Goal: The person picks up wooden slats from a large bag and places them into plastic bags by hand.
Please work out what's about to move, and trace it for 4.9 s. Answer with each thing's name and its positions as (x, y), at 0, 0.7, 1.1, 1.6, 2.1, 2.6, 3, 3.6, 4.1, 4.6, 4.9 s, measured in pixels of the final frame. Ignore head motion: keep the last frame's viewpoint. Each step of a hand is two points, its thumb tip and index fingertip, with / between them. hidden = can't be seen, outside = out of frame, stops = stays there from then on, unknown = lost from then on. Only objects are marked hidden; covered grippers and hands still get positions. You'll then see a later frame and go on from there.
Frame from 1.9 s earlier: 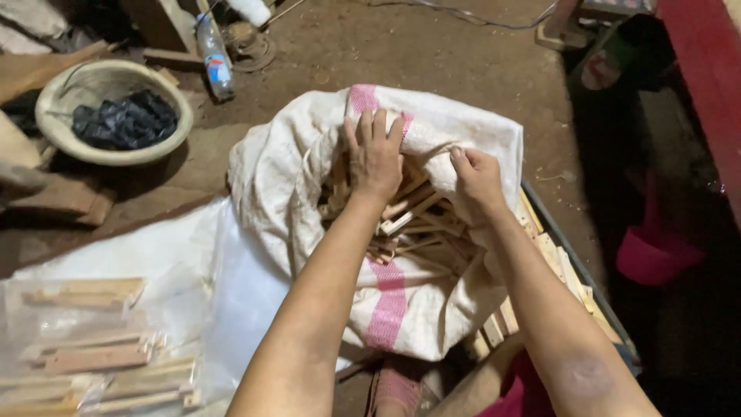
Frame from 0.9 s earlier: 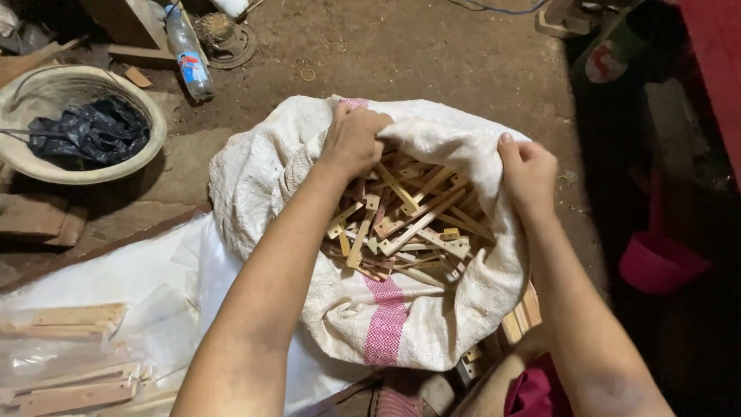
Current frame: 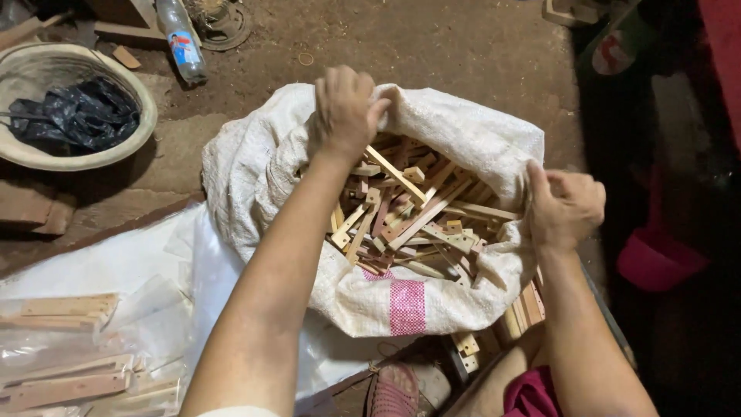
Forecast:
white woven sack with pink stripe: (388, 211) (381, 199) (388, 202) (382, 199) (391, 191) (388, 202) (379, 190) (388, 195) (390, 188) (385, 190) (383, 185)
left hand: (391, 100)/(368, 93) (367, 115)/(337, 73) (322, 100)/(315, 107) (311, 82)/(303, 98) (291, 198)/(276, 200) (300, 216)/(250, 239) (347, 253)/(307, 241) (413, 120)/(408, 91) (386, 119)/(383, 108) (332, 157)/(290, 123) (325, 165)/(291, 108)
right hand: (523, 172)/(540, 180) (538, 178)/(545, 174) (416, 117)/(420, 106) (417, 96)/(425, 96) (339, 199)/(343, 175) (376, 299)/(369, 272) (445, 224)/(446, 224) (483, 154)/(478, 146) (442, 203)/(434, 166) (377, 140)/(391, 149) (388, 102)/(383, 77)

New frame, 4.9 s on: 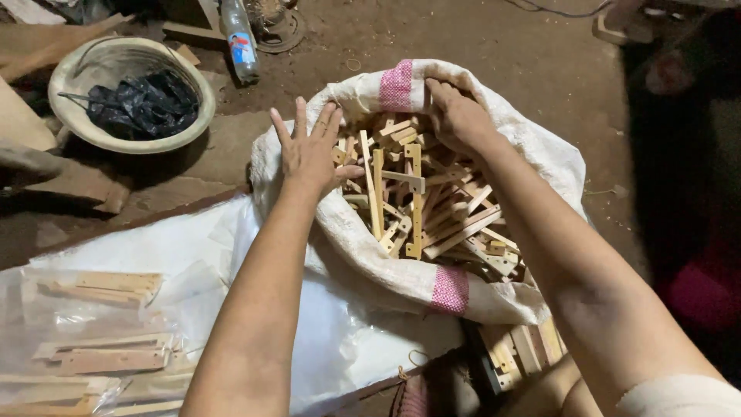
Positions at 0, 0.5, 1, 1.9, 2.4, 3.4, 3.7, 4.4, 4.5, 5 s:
white woven sack with pink stripe: (419, 191) (419, 189) (431, 196) (434, 218) (424, 229) stops
clear plastic bag: hidden hidden hidden hidden (249, 372) (249, 372) (253, 354) outside outside outside
left hand: (365, 167)/(337, 111) (380, 177)/(347, 136) (459, 342)/(438, 292) (474, 346)/(474, 329) (252, 319)/(281, 295) (276, 325)/(283, 318) (270, 326)/(277, 319) (311, 282)/(307, 267) (287, 285)/(287, 277) (335, 347)/(324, 316)
right hand: (431, 109)/(428, 85) (459, 141)/(445, 151) (533, 237)/(535, 200) (560, 290)/(582, 263) (326, 348)/(331, 327) (331, 329)/(342, 324) (344, 314)/(347, 307) (417, 367)/(420, 367) (400, 355)/(408, 358) (339, 328)/(345, 337)

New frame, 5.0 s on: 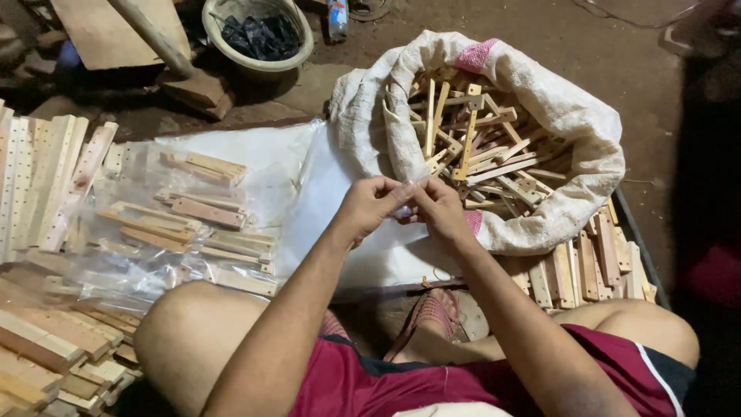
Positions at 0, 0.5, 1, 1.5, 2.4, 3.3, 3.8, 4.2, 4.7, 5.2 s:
clear plastic bag: (403, 206) (407, 185) (424, 183) (473, 189) (552, 194) (547, 198) (563, 192) (589, 199) (582, 191) (548, 198)
short pinkish wooden slat: hidden hidden hidden hidden (565, 252) (540, 169) (517, 194) hidden hidden hidden
short pinkish wooden slat: hidden hidden hidden hidden hidden hidden hidden (612, 235) (609, 224) (579, 190)
left hand: (409, 188)/(397, 184) (399, 161)/(373, 153) (403, 162)/(400, 172) (441, 184)/(440, 176) (517, 184)/(521, 179) (520, 161)/(523, 164) (527, 162)/(532, 165) (536, 168)/(541, 173) (538, 168)/(540, 173) (525, 162)/(525, 170)
right hand: (411, 183)/(412, 196) (433, 168)/(431, 178) (426, 182)/(437, 178) (475, 180)/(479, 177) (551, 264)/(552, 265) (526, 189)/(538, 191) (523, 202)/(527, 204) (603, 245)/(612, 241) (615, 243)/(626, 245) (600, 212)/(606, 181)

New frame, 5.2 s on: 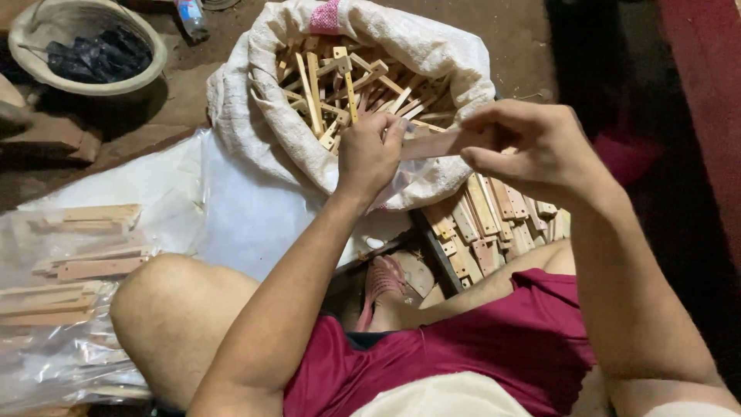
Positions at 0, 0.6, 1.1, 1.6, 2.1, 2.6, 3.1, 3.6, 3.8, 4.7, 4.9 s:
clear plastic bag: (403, 168) (377, 156) (310, 165) (284, 189) (283, 187) (284, 191) (277, 197) (279, 204) (283, 207) (280, 193) (277, 197)
short pinkish wooden slat: (446, 144) (386, 143) (311, 185) hidden hidden hidden hidden hidden hidden hidden hidden
long yellow notched wooden slat: (348, 88) (348, 88) (349, 98) (350, 106) (378, 96) (312, 139) (256, 175) hidden hidden hidden hidden
long brown wooden slat: hidden hidden hidden hidden hidden hidden hidden hidden hidden (380, 81) (414, 49)
left hand: (400, 124)/(403, 132) (362, 107)/(371, 114) (272, 124)/(276, 123) (256, 164)/(262, 163) (259, 164)/(264, 161) (256, 159)/(263, 167) (262, 157)/(268, 157) (253, 156)/(262, 156) (253, 163)/(259, 159) (260, 168)/(267, 167) (257, 165)/(261, 170)
right hand: (471, 160)/(466, 127) (392, 139)/(403, 121) (337, 109)/(333, 117) (351, 143)/(366, 137) (395, 121)/(399, 109) (410, 126)/(393, 101) (273, 177)/(279, 158) (283, 170)/(282, 172) (283, 183)/(288, 183) (408, 79)/(411, 90) (460, 52)/(460, 55)

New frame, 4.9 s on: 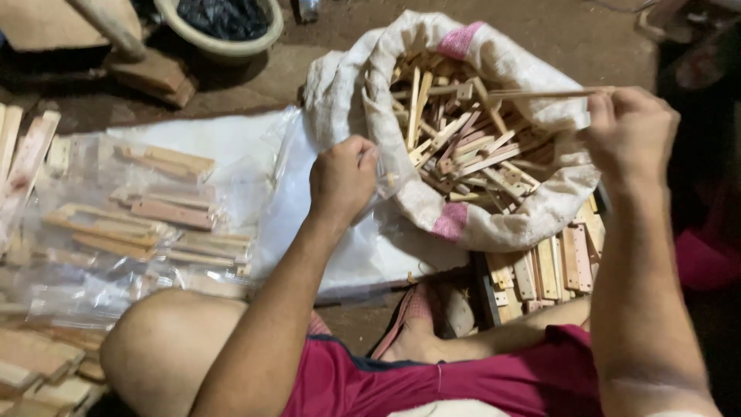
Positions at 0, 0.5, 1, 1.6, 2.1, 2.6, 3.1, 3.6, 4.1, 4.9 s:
clear plastic bag: (380, 191) (392, 191) (374, 211) (364, 208) (372, 153) (340, 141) (345, 157) (352, 186) (356, 184) (283, 189)
short pinkish wooden slat: hidden hidden hidden hidden hidden (366, 170) (377, 190) (361, 201) (373, 213) (307, 221)
long yellow notched wooden slat: hidden hidden hidden hidden hidden (342, 163) (355, 181) (348, 199) (355, 206) (284, 222)
long brown wooden slat: (544, 94) (414, 152) (382, 168) hidden hidden (340, 205) (340, 215) (325, 221) (331, 217) (271, 259)
left hand: (374, 157)/(374, 163) (385, 157)/(385, 161) (377, 160)/(381, 162) (363, 155)/(368, 158) (364, 105)/(357, 103) (338, 117)/(339, 121) (346, 102)/(331, 97) (370, 123)/(370, 132) (326, 117)/(333, 121) (261, 147)/(257, 148)
right hand: (592, 107)/(589, 110) (448, 149)/(459, 171) (376, 179)/(389, 186) (385, 159)/(382, 154) (345, 187)/(341, 179) (358, 204)/(366, 199) (359, 212)/(368, 222) (384, 145)/(382, 138) (388, 122)/(384, 121) (311, 266)/(317, 249)

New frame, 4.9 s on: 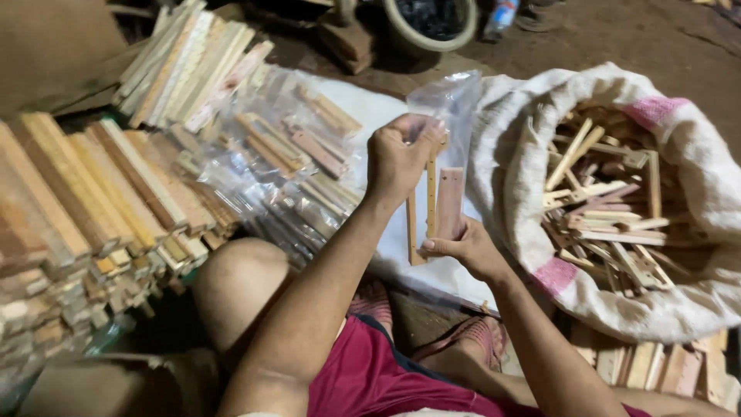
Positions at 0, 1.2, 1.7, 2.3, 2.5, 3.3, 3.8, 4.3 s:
clear plastic bag: (440, 168) (247, 192) stops
clear plastic bag: hidden hidden (534, 177) (534, 177) (534, 177) (581, 168) (626, 204) (682, 206)
short pinkish wooden slat: (450, 203) hidden (271, 183) stops
long yellow notched wooden slat: (432, 195) hidden (252, 188) stops
long brown wooden slat: (412, 220) hidden (242, 197) stops
left hand: (442, 126)/(433, 126) (241, 163)/(226, 163) (417, 132)/(434, 140) (443, 156)/(443, 158) (414, 154)/(415, 156) (485, 164)/(499, 217) (550, 141)/(546, 142) (570, 133)/(555, 127)
right hand: (422, 246)/(432, 233) (276, 190)/(281, 169) (435, 190)/(440, 167) (456, 227)/(476, 213) (424, 220)/(445, 202) (568, 185)/(560, 192) (555, 277)/(545, 285) (555, 283)/(543, 288)

